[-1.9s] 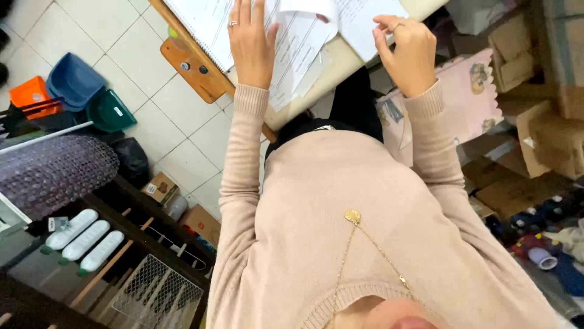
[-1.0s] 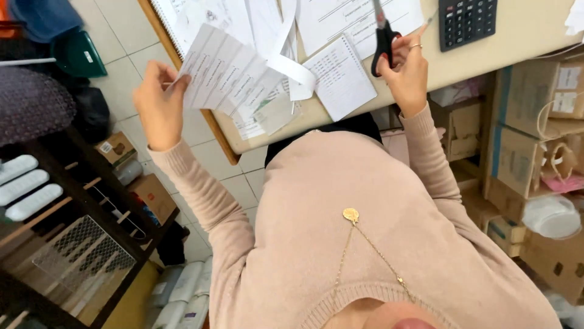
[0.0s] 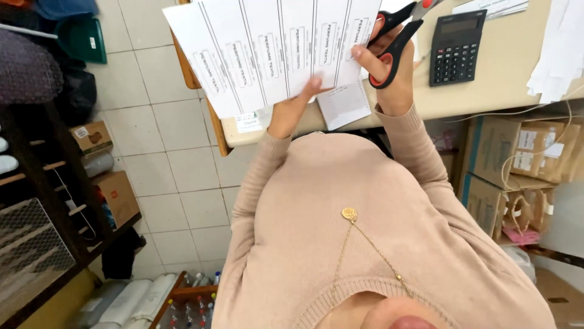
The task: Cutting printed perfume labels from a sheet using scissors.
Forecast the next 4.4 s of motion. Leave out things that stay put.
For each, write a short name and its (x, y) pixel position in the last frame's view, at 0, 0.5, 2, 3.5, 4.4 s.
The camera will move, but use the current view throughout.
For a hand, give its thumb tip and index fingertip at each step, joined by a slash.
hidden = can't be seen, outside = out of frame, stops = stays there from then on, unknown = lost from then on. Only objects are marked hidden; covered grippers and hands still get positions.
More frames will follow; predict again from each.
black and red scissors: (406, 22) (343, 110) (344, 109) (342, 107) (351, 107)
printed perfume label sheet: (276, 50) (258, 55) (262, 81) (270, 83) (281, 83)
left hand: (324, 92)/(320, 69) (311, 66)/(315, 70) (318, 80)/(321, 73) (321, 87)/(326, 79) (332, 97)/(336, 89)
right hand: (357, 48)/(369, 33) (334, 148)/(335, 129) (333, 145)/(333, 127) (326, 135)/(336, 138) (337, 127)/(342, 128)

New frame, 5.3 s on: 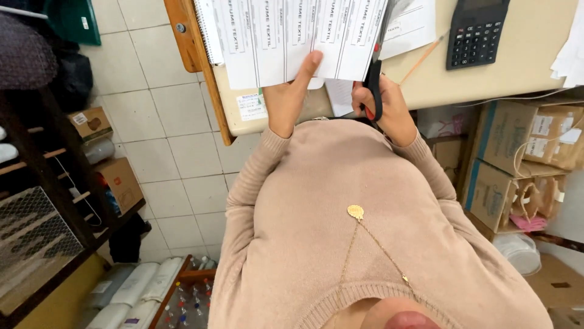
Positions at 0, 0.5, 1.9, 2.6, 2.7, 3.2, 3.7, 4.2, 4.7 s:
black and red scissors: (375, 64) (381, 65) (368, 67) (361, 62) (360, 61) (346, 49) (329, 87) stops
printed perfume label sheet: (299, 35) (301, 38) (293, 51) (296, 47) (294, 46) (256, 48) (233, 68) stops
left hand: (315, 56)/(305, 47) (324, 62)/(314, 56) (311, 72)/(302, 64) (309, 73)/(300, 66) (309, 73)/(302, 68) (313, 69)/(308, 62) (299, 61)/(298, 54) stops
right hand: (358, 88)/(357, 93) (361, 79)/(359, 84) (349, 82)/(350, 90) (343, 76)/(342, 86) (343, 74)/(341, 85) (333, 80)/(337, 76) (328, 123)/(329, 111) stops

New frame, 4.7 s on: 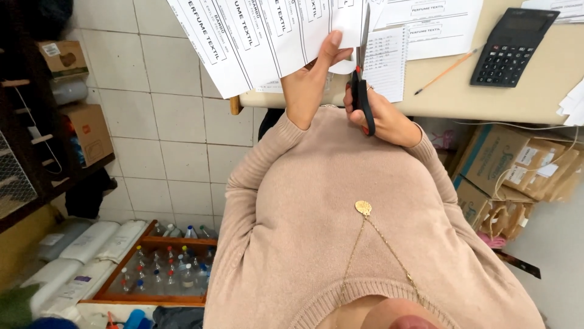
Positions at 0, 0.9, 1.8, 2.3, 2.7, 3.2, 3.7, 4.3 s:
black and red scissors: (359, 77) (360, 74) (367, 71) (367, 61) (386, 71) (388, 75) (387, 82) (394, 86)
printed perfume label sheet: (266, 32) (269, 34) (295, 29) (308, 10) (320, 19) (317, 29) (321, 31) (335, 36)
left hand: (336, 42)/(335, 32) (338, 38)/(338, 32) (333, 46)/(324, 45) (309, 20)/(311, 22) (321, 43)/(321, 39) (323, 52)/(321, 44) (324, 56)/(322, 47) (331, 65)/(327, 54)
right hand: (352, 115)/(350, 105) (346, 107)/(351, 107) (352, 98)/(355, 103) (354, 89)/(355, 95) (369, 90)/(364, 93) (370, 90)/(370, 96) (367, 90)/(366, 96) (374, 82)/(370, 83)

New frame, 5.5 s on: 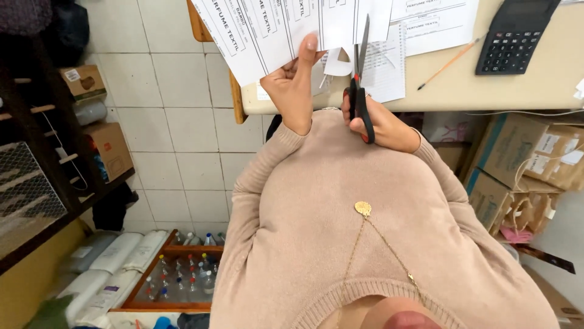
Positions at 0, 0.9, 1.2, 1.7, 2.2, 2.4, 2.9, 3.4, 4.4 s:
black and red scissors: (356, 86) (358, 80) (359, 79) (359, 77) (361, 76) (365, 74) (366, 74) (372, 74) (385, 72)
printed perfume label sheet: (287, 26) (296, 30) (296, 30) (291, 31) (298, 33) (304, 34) (307, 34) (317, 34) (332, 34)
left hand: (311, 42)/(311, 36) (317, 47)/(316, 43) (317, 48)/(317, 42) (317, 48)/(316, 42) (320, 49)/(321, 45) (327, 53)/(327, 48) (329, 52)/(328, 47) (335, 55)/(335, 52) (343, 60)/(342, 56)
right hand: (352, 125)/(346, 113) (350, 118)/(349, 111) (349, 115)/(349, 110) (348, 112)/(351, 112) (348, 110)/(350, 109) (350, 104)/(352, 103) (349, 100)/(354, 103) (357, 92)/(358, 98) (369, 85)/(362, 81)

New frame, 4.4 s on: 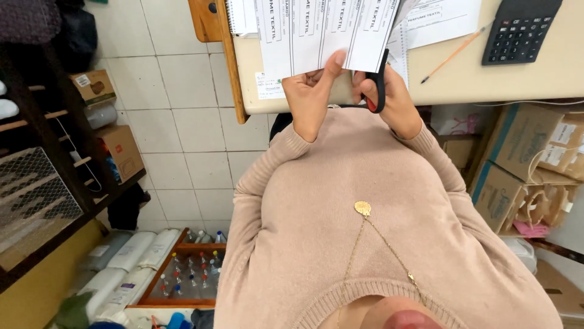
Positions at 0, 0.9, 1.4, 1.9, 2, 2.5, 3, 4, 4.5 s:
black and red scissors: (381, 68) (386, 66) (395, 54) (392, 50) (389, 46) (386, 16) (392, 15) (354, 63) (358, 65)
printed perfume label sheet: (327, 32) (330, 31) (337, 32) (336, 29) (334, 27) (314, 16) (321, 4) (273, 5) (278, 18)
left hand: (338, 58)/(338, 53) (341, 60)/(340, 53) (344, 61)/(346, 55) (343, 56)/(344, 51) (341, 54)/(341, 47) (327, 41)/(325, 34) (345, 28)/(343, 21) (313, 12)/(316, 4) (324, 28)/(329, 18)
right hand: (366, 82)/(359, 78) (364, 80)/(361, 79) (376, 70)/(366, 69) (373, 62)/(366, 68) (371, 56)/(364, 66) (364, 40)/(365, 38) (365, 41)/(374, 33) (346, 106)/(348, 96) (351, 107)/(350, 93)

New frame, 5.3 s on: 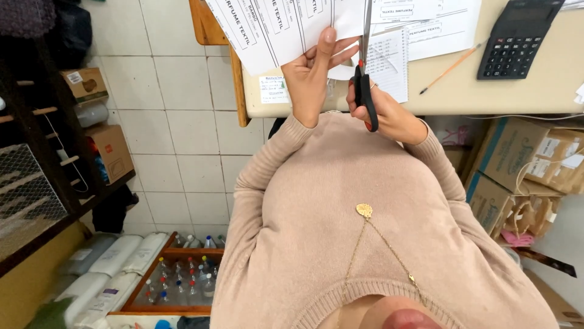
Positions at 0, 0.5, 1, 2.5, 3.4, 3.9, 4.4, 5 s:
black and red scissors: (361, 71) (360, 72) (360, 71) (365, 66) (373, 68) (380, 69) (387, 69) (381, 65)
printed perfume label sheet: (285, 26) (284, 27) (286, 28) (305, 32) (316, 35) (326, 37) (334, 34) (324, 26)
left hand: (331, 37)/(338, 26) (329, 38)/(336, 27) (327, 37)/(336, 29) (337, 45)/(342, 39) (347, 55)/(348, 46) (350, 59)/(354, 53) (350, 66)/(344, 53) (283, 11)/(263, 3)
right hand: (354, 112)/(350, 99) (354, 112)/(350, 102) (351, 109)/(351, 100) (353, 99)/(351, 91) (359, 90)/(356, 87) (365, 84)/(358, 82) (370, 78)/(364, 77) (362, 90)/(366, 90)

